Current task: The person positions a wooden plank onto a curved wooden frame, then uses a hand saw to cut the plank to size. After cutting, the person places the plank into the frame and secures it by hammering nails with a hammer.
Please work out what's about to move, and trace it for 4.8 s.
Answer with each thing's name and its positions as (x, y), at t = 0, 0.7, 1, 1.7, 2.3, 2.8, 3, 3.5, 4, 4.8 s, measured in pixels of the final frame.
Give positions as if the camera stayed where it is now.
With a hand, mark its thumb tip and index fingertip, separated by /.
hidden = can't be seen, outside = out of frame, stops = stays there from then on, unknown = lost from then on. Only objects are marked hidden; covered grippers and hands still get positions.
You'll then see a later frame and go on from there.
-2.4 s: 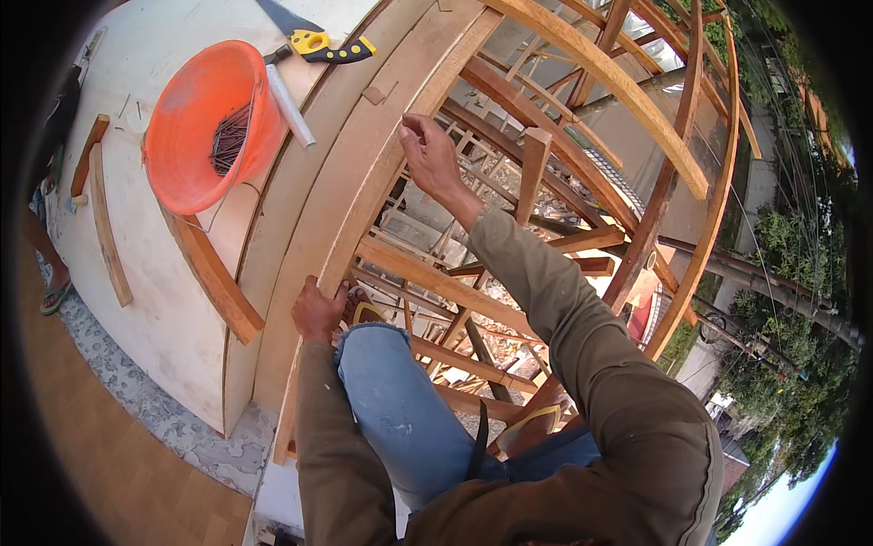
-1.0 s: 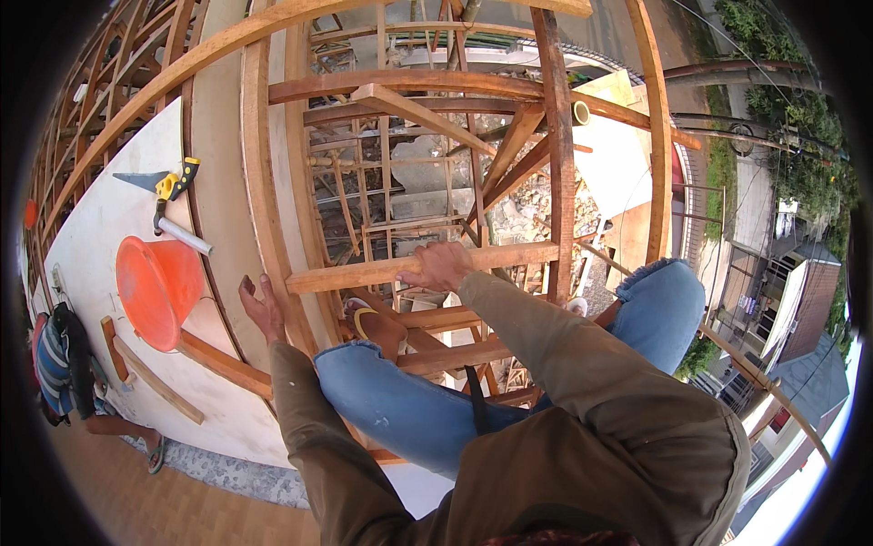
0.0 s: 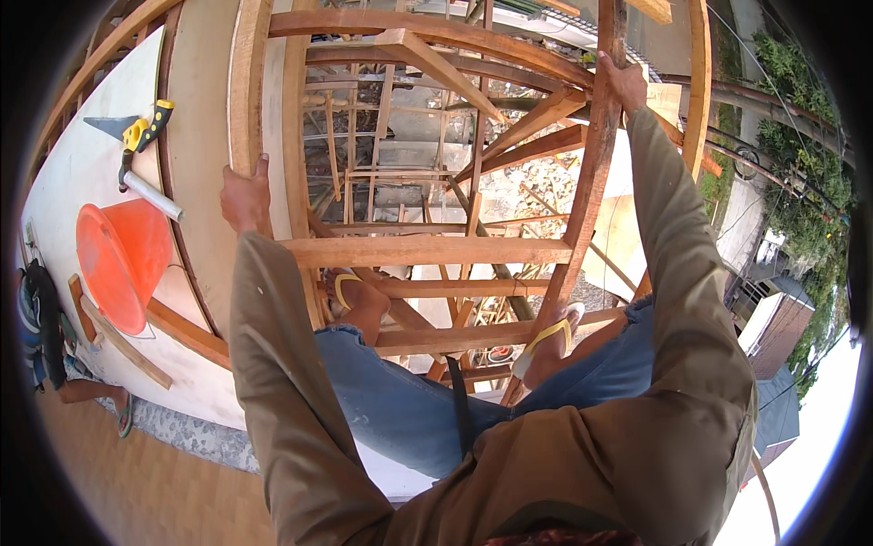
left hand: (265, 155)/(237, 171) (260, 139)/(229, 155) (261, 111)/(233, 136) (263, 113)/(240, 136) (260, 113)/(230, 137) (265, 92)/(235, 113) (263, 99)/(232, 122) (464, 156)/(422, 153) (437, 351)/(426, 365) (465, 307)/(450, 338)
right hand: (594, 57)/(626, 67) (592, 59)/(618, 68) (596, 64)/(621, 74) (599, 74)/(622, 80) (604, 65)/(630, 68) (603, 58)/(630, 61) (593, 50)/(619, 54) (579, 44)/(603, 54) (559, 29)/(581, 30) (563, 26)/(583, 25)

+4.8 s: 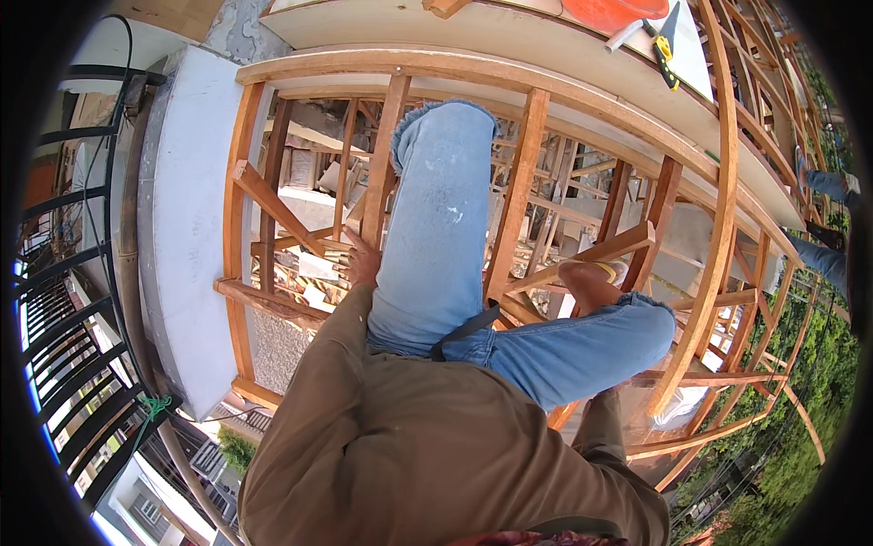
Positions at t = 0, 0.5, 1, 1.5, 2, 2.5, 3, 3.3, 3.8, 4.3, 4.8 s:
long light wooden plank: (728, 164) (728, 164) (765, 217) (762, 186) (737, 184) (733, 175) (673, 187) (662, 191) (652, 178) stops
left hand: (373, 251)/(341, 231) (358, 245)/(332, 228) (342, 201)/(326, 185) (631, 113)/(620, 92) (706, 257)/(732, 235) (697, 246)/(721, 233) (701, 208)/(722, 210) (695, 215)/(710, 215) (685, 218)/(701, 222) stops
right hand: (620, 347)/(616, 363) (614, 354)/(609, 369) (658, 365)/(674, 385) (671, 341)/(682, 342) (664, 341)/(681, 343) (669, 337)/(692, 341) (691, 287)/(701, 294) (692, 291)/(700, 296) (686, 309)/(685, 306) stops

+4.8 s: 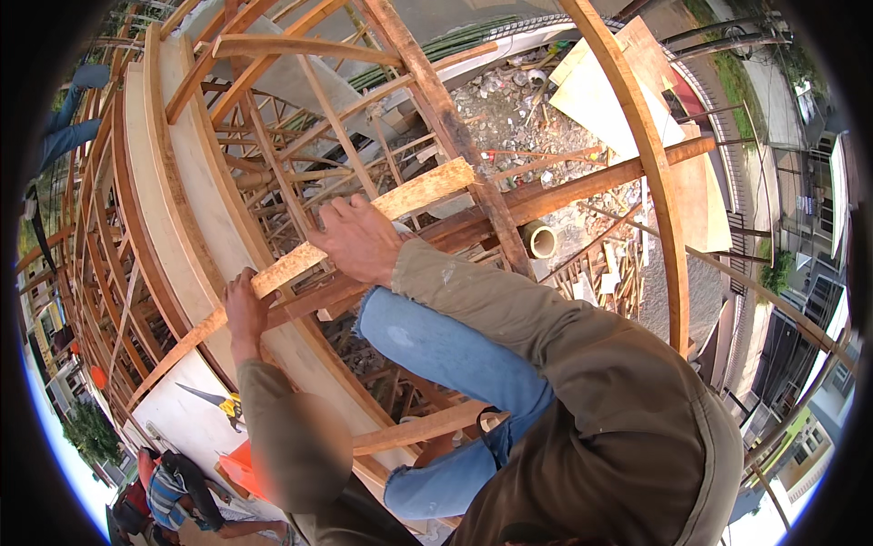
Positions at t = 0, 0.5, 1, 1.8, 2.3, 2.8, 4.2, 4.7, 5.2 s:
long light wooden plank: (284, 270) (217, 317) (232, 291) (214, 287) (222, 297) (268, 261) (235, 287) (222, 297) (221, 298)
left hand: (276, 295)/(256, 277) (283, 289)/(246, 265) (387, 411)/(370, 407) (372, 411)/(358, 409) (298, 371)/(286, 366) (221, 329)/(193, 316) (227, 315)/(198, 308) (226, 310)/(196, 309) (225, 308)/(196, 309)
right hand: (328, 245)/(326, 240) (339, 244)/(319, 224) (349, 220)/(330, 192) (308, 232)/(270, 203) (313, 246)/(279, 209) (274, 368)/(245, 338) (311, 388)/(289, 378) (326, 369)/(304, 362) (332, 369)/(310, 362)

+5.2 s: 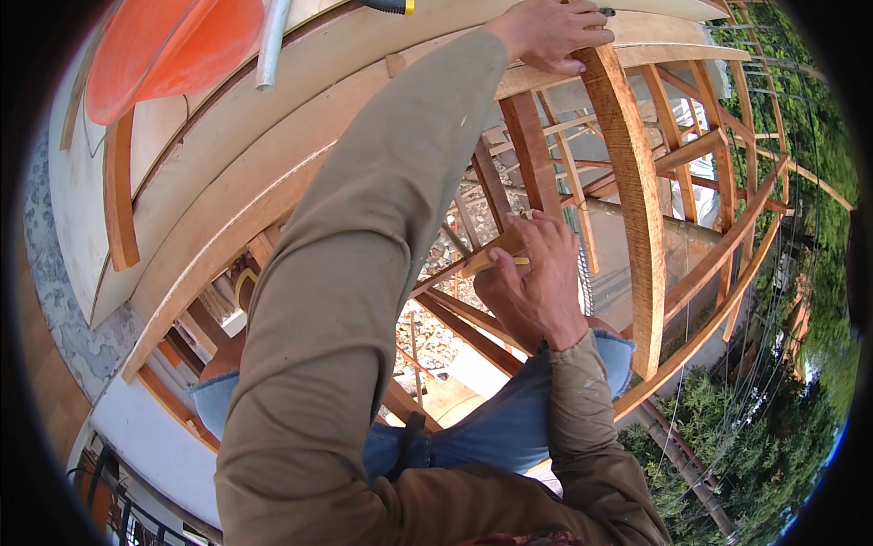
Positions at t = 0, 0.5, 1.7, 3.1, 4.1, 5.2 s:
long light wooden plank: (608, 89) (605, 76) (612, 112) (636, 289) (634, 303) (624, 312)
hand saw with yellow and black handle: (389, 4) (389, 4) outside (638, 418) (607, 391) (598, 398)
left hand: (577, 68)/(607, 35) (584, 64)/(611, 40) (573, 59)/(589, 36) (641, 373)/(633, 341) (629, 365)/(626, 336) (618, 374)/(613, 350)
right hand: (500, 254)/(511, 218) (502, 252)/(511, 216) (536, 55)/outside (619, 448)/(618, 441) (588, 419)/(590, 416) (585, 425)/(581, 420)

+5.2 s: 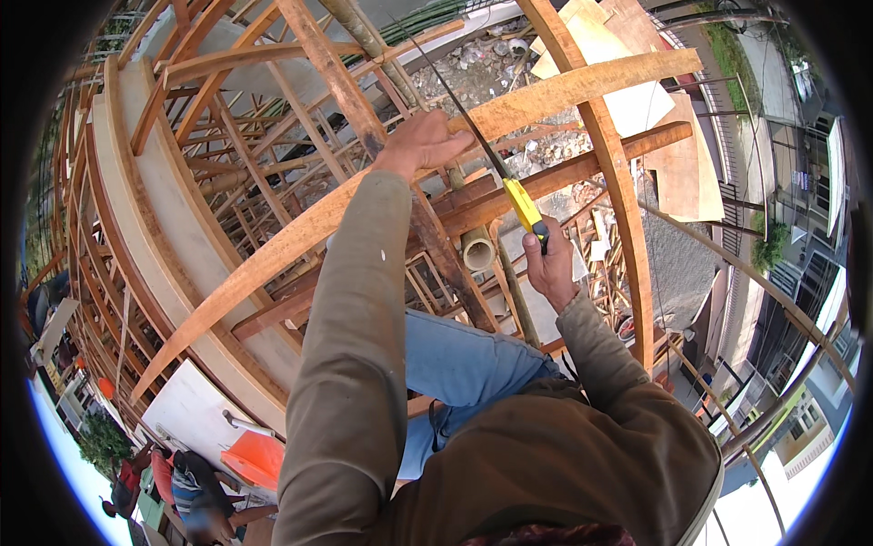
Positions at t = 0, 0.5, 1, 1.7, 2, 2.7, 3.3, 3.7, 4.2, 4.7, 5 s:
long light wooden plank: (341, 202) (342, 205) (350, 199) (357, 198) (361, 196) (355, 191) (353, 191) (352, 192) (349, 196) (363, 186) (373, 179)
hand saw with yellow and black handle: (506, 177) (505, 172) (489, 138) (486, 136) (539, 221) (480, 131) (534, 210) (541, 213) (511, 174) (482, 125) (472, 121)
left hand: (471, 138)/(438, 142) (453, 122)/(437, 136) (460, 115)/(443, 138) (466, 156)/(444, 132) (446, 143)/(439, 129) (444, 140)/(438, 125) (445, 147)/(434, 124) (446, 162)/(436, 138) (448, 153)/(440, 132) (456, 145)/(441, 121) (445, 142)/(437, 127)
right hand: (527, 231)/(530, 220) (533, 229)/(533, 222) (521, 198)/(529, 195) (509, 188)/(516, 182) (546, 251)/(553, 246) (509, 184)/(522, 182) (550, 248)/(554, 242) (556, 257)/(558, 252) (538, 231)/(545, 225) (499, 171)/(509, 168) (500, 172)/(515, 168)

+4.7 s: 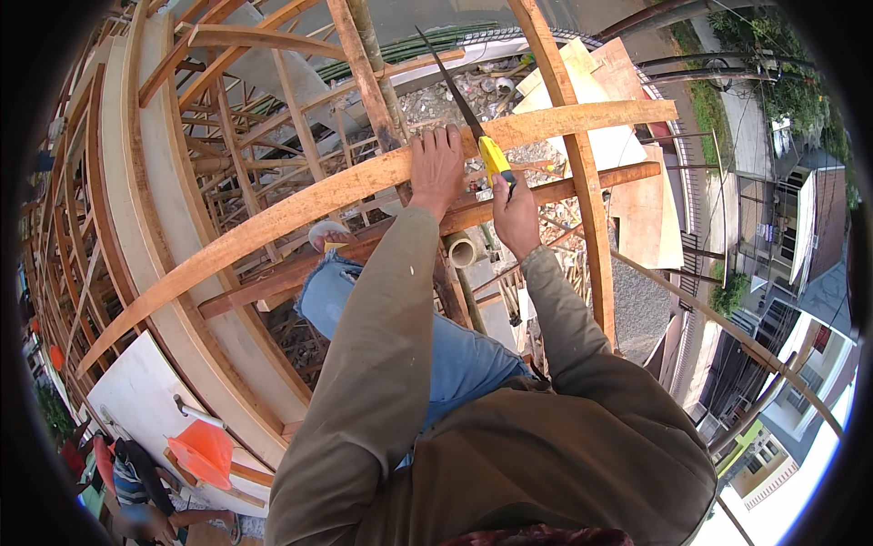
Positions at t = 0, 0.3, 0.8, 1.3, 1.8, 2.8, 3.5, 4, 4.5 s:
long light wooden plank: (362, 180) (371, 176) (366, 172) (350, 180) (349, 187) (347, 187) (362, 164) (349, 165) (347, 175)
hand saw with yellow and black handle: (482, 138) (475, 132) (471, 112) (481, 147) (515, 208) (484, 137) (494, 127) (474, 125) (478, 129)
left hand: (452, 155)/(443, 132) (442, 152)/(437, 137) (443, 141)/(434, 125) (440, 154)/(436, 142) (442, 162)/(437, 149) (452, 169)/(441, 155) (459, 151)/(449, 138) stops
right hand: (491, 179)/(498, 179) (493, 179)/(505, 178) (482, 145)/(495, 150) (505, 191)/(514, 194) (519, 247)/(526, 245) (499, 174)/(508, 175) (505, 181)/(515, 185) (497, 188)/(507, 188) (490, 169)/(500, 169)

